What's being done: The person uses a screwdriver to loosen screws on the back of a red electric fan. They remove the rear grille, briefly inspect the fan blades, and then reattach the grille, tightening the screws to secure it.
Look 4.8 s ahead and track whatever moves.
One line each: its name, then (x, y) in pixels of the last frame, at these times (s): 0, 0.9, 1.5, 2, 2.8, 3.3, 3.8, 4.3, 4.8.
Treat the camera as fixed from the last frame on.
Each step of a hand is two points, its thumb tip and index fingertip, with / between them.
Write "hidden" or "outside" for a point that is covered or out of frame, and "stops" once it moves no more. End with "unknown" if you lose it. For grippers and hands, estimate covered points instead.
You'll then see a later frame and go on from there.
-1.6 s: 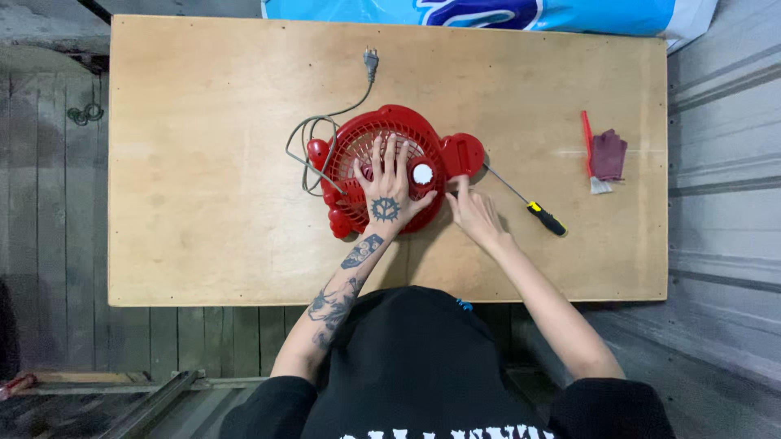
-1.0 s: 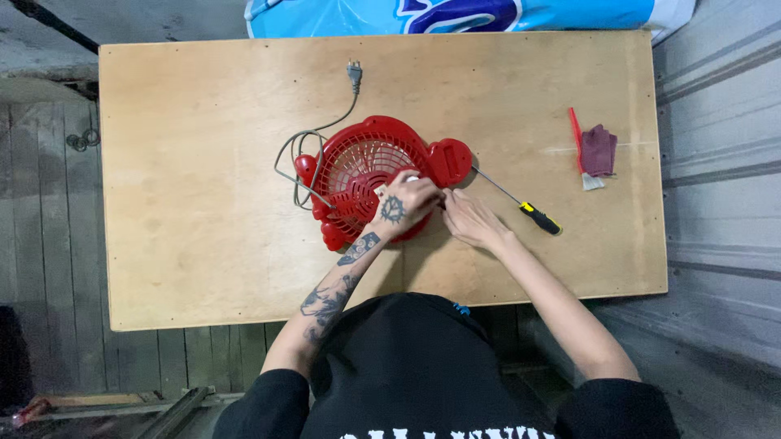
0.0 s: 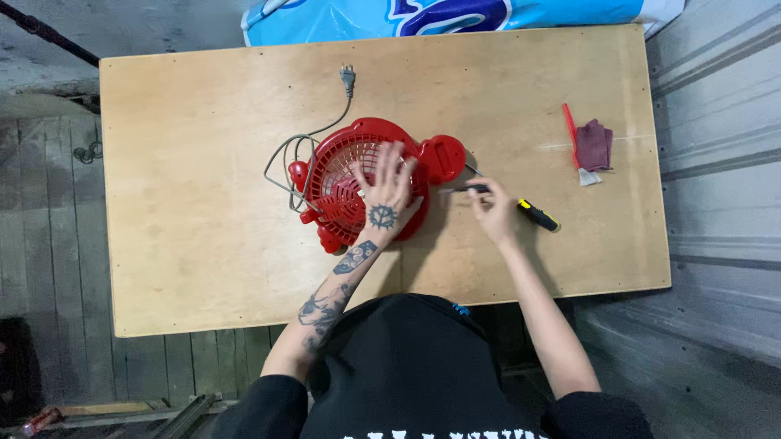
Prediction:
red electric fan: (370, 182) (365, 187) (386, 166) (384, 190) (383, 185) (373, 167) (411, 176) (393, 185) (392, 192)
yellow and black screwdriver: (525, 205) (525, 205) (525, 205) (525, 205) (525, 205) (525, 205) (525, 205) (525, 205) (522, 221)
small black screwdriver: (471, 189) (488, 194) stops
left hand: (419, 198)/(411, 159) (393, 177)/(368, 150) (330, 178)/(330, 161) (304, 215)/(319, 195) (329, 201)/(348, 188) (333, 156)/(316, 139) (419, 166)/(372, 136) (421, 170)/(383, 135) (415, 245)/(382, 190)
right hand: (471, 193)/(471, 187) (411, 226)/(421, 207) (398, 210)/(394, 171) (346, 255)/(344, 221) (358, 219)/(356, 181) (420, 164)/(421, 139) (478, 196)/(474, 188) (478, 217)/(481, 203) (532, 238)/(545, 228)

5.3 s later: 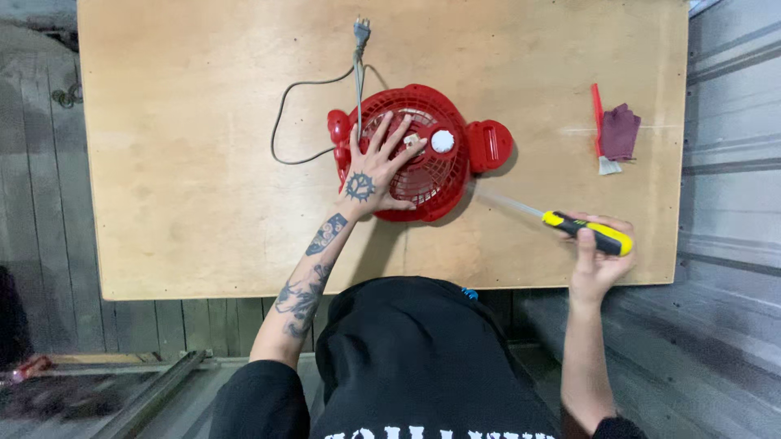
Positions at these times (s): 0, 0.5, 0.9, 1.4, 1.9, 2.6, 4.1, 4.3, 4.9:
red electric fan: (410, 152) (401, 153) (403, 154) (386, 149) (391, 147) (400, 146) (406, 144) (412, 141) (413, 141)
yellow and black screwdriver: (555, 219) (540, 226) (533, 217) (439, 212) (419, 220) (375, 225) (376, 250) (392, 251) (425, 253)
left hand: (409, 211)/(425, 140) (395, 212)/(381, 187) (411, 227)/(411, 223) (404, 211)/(397, 205) (405, 211)/(395, 203) (392, 203)/(386, 196) (399, 196)/(391, 191) (404, 200)/(406, 203) (423, 221)/(431, 212)
right hand: (583, 228)/(595, 223) (573, 227)/(584, 223) (570, 216)/(591, 209) (463, 212)/(480, 197) (443, 225)/(458, 210) (417, 230)/(404, 212) (412, 258)/(377, 240) (401, 246)/(381, 204) (426, 264)/(411, 236)

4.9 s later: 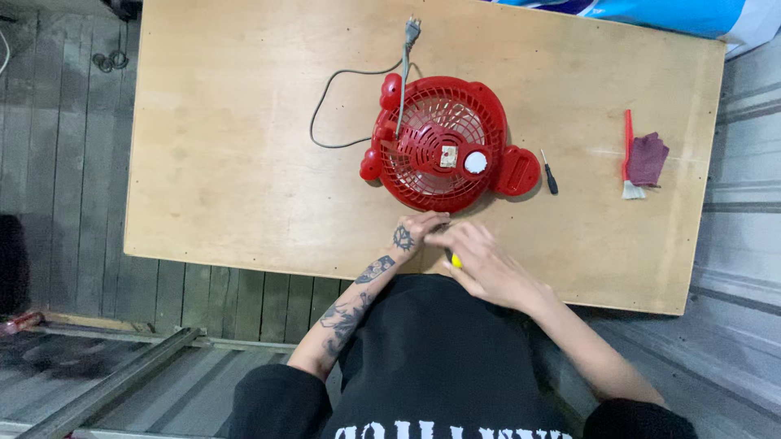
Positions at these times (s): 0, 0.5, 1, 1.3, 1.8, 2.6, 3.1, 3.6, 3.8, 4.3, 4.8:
red electric fan: (442, 144) (442, 144) (442, 144) (442, 144) (442, 144) (441, 134) (426, 138) stops
yellow and black screwdriver: (450, 254) (458, 235) (456, 244) (453, 250) (460, 245) (488, 225) (505, 198) (498, 204) (502, 207) (507, 196) (505, 194)
left hand: (439, 224)/(448, 215) (441, 241)/(448, 213) (457, 250)/(450, 234) (452, 254)/(462, 240) (466, 239)/(450, 231) (437, 192)/(447, 117) (444, 190)/(421, 125) (485, 200)/(499, 190) (483, 201)/(484, 195) (486, 198)/(492, 191) (489, 195)/(491, 186)
right hand: (445, 266)/(434, 235) (464, 257)/(466, 239) (453, 268)/(467, 254) (454, 275)/(451, 268) (458, 266)/(482, 253) (506, 256)/(491, 246) (505, 212)/(522, 199) (509, 225)/(511, 190) (507, 203)/(540, 194) (526, 220)/(515, 197) (521, 212)/(530, 198)

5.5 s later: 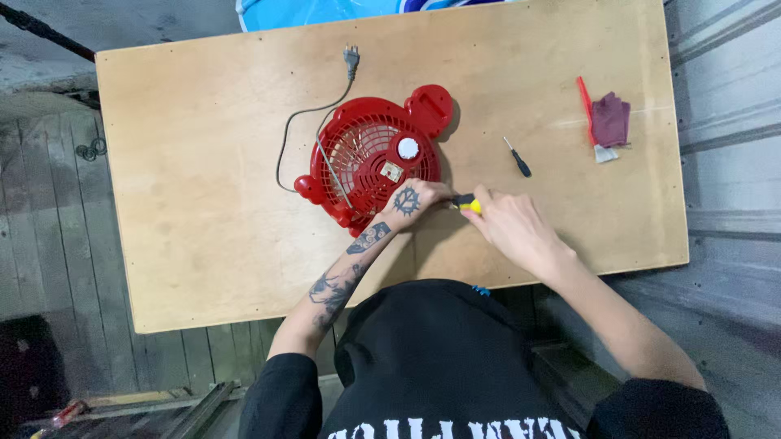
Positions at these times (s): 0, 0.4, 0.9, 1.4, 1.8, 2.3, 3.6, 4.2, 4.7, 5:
red electric fan: (376, 160) (376, 160) (376, 160) (376, 160) (380, 166) (374, 169) (366, 168) (364, 166) (362, 165) (357, 163)
yellow and black screwdriver: (460, 201) (457, 204) (463, 197) (458, 204) (496, 201) (559, 176) (472, 192) (449, 194) (441, 201) (431, 201)
left hand: (439, 204)/(449, 198) (434, 202)/(442, 200) (458, 218)/(468, 184) (455, 212)/(458, 189) (426, 205)/(425, 152) (406, 198)/(383, 144) (410, 195)/(385, 148) (411, 195)/(386, 147) (417, 198)/(399, 148) (416, 197)/(399, 148)
right hand: (465, 215)/(485, 204) (460, 225)/(471, 181) (487, 222)/(473, 200) (463, 223)/(474, 200) (534, 213)/(515, 202) (558, 208)/(574, 195) (529, 167)/(502, 188) (485, 172)/(470, 197) (440, 185)/(437, 207) (440, 201)/(429, 190)

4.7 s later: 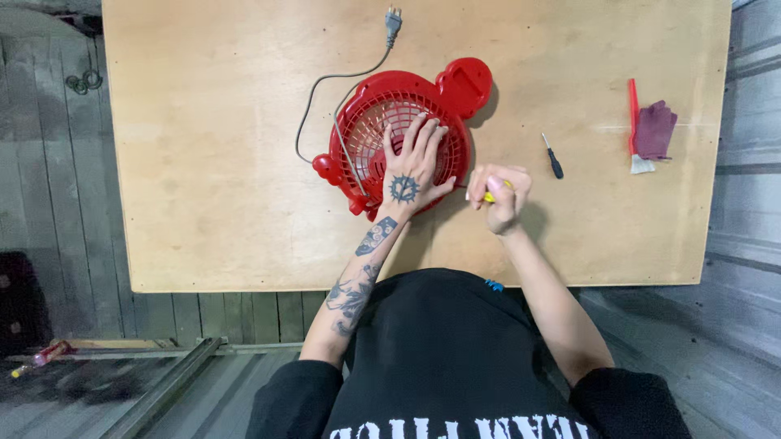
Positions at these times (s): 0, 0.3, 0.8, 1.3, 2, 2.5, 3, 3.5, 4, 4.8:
yellow and black screwdriver: (488, 194) (482, 195) (472, 205) (473, 190) (482, 182) (479, 183) (487, 172) (483, 168) (480, 171) (478, 172)
left hand: (451, 183)/(442, 128) (449, 181)/(441, 128) (447, 182)/(440, 129) (447, 184)/(444, 130) (459, 183)/(464, 177) (453, 180)/(458, 177) (456, 179)/(468, 173) stops
right hand: (492, 177)/(481, 199) (494, 197)/(479, 182) (486, 218)/(493, 213) (490, 204)/(489, 194) (475, 191)/(503, 164) (489, 206)/(479, 171) (500, 187)/(501, 164) (489, 177)/(522, 167) (505, 197)/(480, 178) (513, 202)/(483, 181)

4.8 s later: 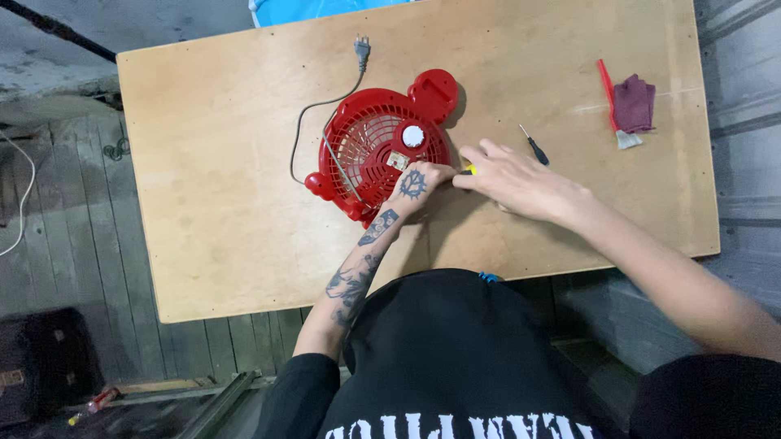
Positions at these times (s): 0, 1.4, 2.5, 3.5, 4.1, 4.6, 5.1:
yellow and black screwdriver: (466, 172) (453, 175) (517, 171) (485, 180) (485, 189) (474, 193) (466, 190)
left hand: (444, 180)/(454, 175) (453, 184)/(455, 174) (425, 176)/(395, 129) (437, 191)/(423, 136) stops
right hand: (502, 195)/(469, 179) (486, 189)/(460, 169) (539, 167)/(552, 151) (512, 152)/(500, 177) (502, 173)/(495, 191) (482, 194)/(489, 188) (468, 199)/(487, 194)

